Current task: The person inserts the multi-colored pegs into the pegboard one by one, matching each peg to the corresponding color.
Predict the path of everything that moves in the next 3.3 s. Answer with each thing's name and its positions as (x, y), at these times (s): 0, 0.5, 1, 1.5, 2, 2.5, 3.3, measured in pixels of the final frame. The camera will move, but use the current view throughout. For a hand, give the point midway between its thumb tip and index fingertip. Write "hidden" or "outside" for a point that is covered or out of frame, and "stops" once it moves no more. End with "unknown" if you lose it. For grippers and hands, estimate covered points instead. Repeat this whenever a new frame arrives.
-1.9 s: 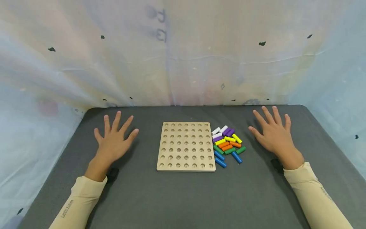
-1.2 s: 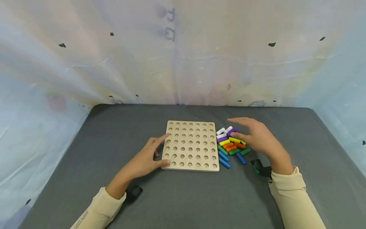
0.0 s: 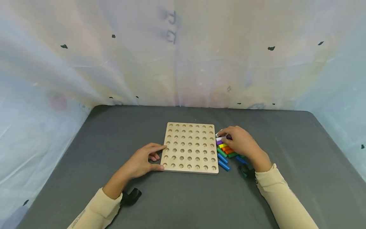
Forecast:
white peg: (220, 139) (221, 140) (223, 139) (226, 134) (227, 133) (215, 127) (175, 123)
right hand: (218, 138) (219, 140) (220, 140) (222, 135) (223, 134) (211, 129) (171, 123)

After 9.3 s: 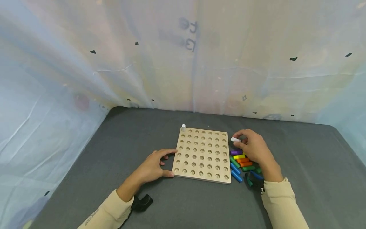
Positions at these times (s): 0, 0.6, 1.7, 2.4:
white peg: (236, 140) (228, 140) (210, 137) (192, 124)
right hand: (232, 142) (226, 143) (207, 138) (188, 124)

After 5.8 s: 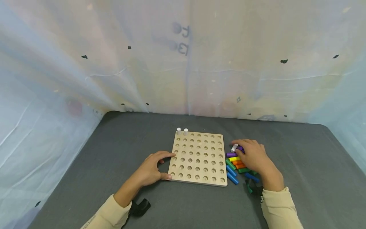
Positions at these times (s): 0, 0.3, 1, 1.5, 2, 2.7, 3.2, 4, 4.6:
white peg: (234, 148) (232, 149) (231, 152) (231, 152) (231, 153) (235, 136) (233, 137) (225, 139) (196, 128)
right hand: (231, 148) (230, 149) (228, 153) (228, 153) (229, 155) (232, 137) (230, 139) (223, 140) (192, 130)

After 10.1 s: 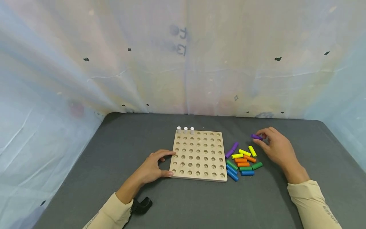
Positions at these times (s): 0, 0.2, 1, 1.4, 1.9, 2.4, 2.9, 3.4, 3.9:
purple peg: (257, 137) (256, 137) (255, 138) (251, 139) (241, 141) (222, 145) (207, 146) (200, 139) (186, 132)
right hand: (254, 140) (253, 140) (252, 141) (248, 141) (238, 143) (218, 147) (204, 149) (196, 143) (183, 135)

